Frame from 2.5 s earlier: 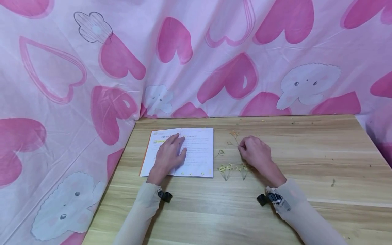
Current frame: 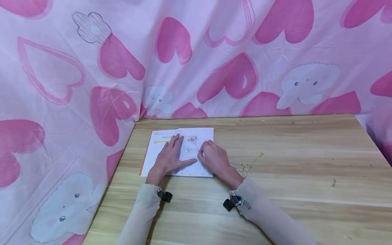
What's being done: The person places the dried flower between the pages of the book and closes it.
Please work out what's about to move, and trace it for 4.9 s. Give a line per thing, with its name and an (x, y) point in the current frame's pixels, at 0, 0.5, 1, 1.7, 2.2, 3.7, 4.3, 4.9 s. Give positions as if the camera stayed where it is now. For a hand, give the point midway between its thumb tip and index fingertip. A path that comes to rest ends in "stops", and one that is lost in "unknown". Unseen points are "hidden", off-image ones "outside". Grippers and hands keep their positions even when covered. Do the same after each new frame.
right hand: (201, 154) (201, 154) (210, 145) (210, 143) unknown

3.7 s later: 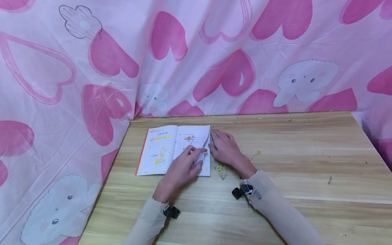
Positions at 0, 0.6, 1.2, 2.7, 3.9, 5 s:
left hand: (205, 157) (194, 149) (185, 143) (146, 144) (170, 144) (176, 144)

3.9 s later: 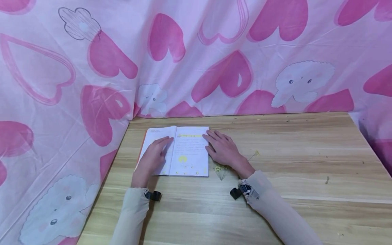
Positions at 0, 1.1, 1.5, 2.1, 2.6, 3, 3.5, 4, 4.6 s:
small yellow-green dried sprig: hidden (216, 152) (216, 151) (217, 146) (220, 145) (219, 146) (214, 145) (201, 145) (190, 146)
right hand: (205, 141) (214, 140) (216, 155) (219, 150) (227, 150) (230, 150) (222, 148) (209, 150) (197, 152)

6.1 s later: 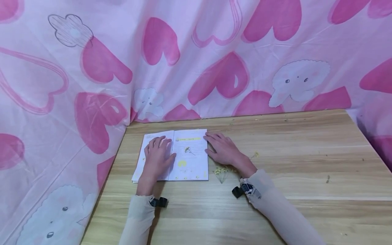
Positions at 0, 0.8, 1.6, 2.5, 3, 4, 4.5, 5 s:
left hand: (174, 148) (206, 168) (206, 164) (192, 151) (186, 149) (158, 140) (147, 145) (149, 152)

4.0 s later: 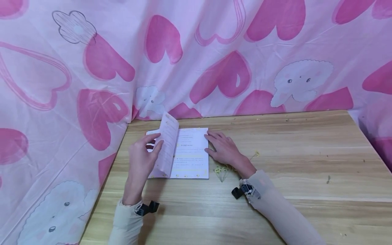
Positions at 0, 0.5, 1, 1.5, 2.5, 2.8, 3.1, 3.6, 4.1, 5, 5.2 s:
yellow dried flower cluster: (221, 171) (221, 171) (221, 171) (221, 171) (221, 171) (221, 171) (219, 171) (220, 163) (220, 156) stops
left hand: (160, 138) (148, 143) (150, 149) (158, 146) (170, 146) stops

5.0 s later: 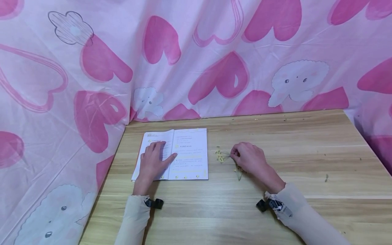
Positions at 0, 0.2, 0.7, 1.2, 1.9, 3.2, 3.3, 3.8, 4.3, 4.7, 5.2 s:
yellow dried flower cluster: (222, 156) (222, 156) (221, 159) (220, 157) (219, 158) (218, 146) (217, 144) (200, 146) (192, 144) (190, 147) (189, 147)
right hand: (233, 156) (233, 157) (233, 155) (233, 154) (229, 156) (228, 154) (226, 152) (207, 153) (197, 150) (194, 153) (198, 148)

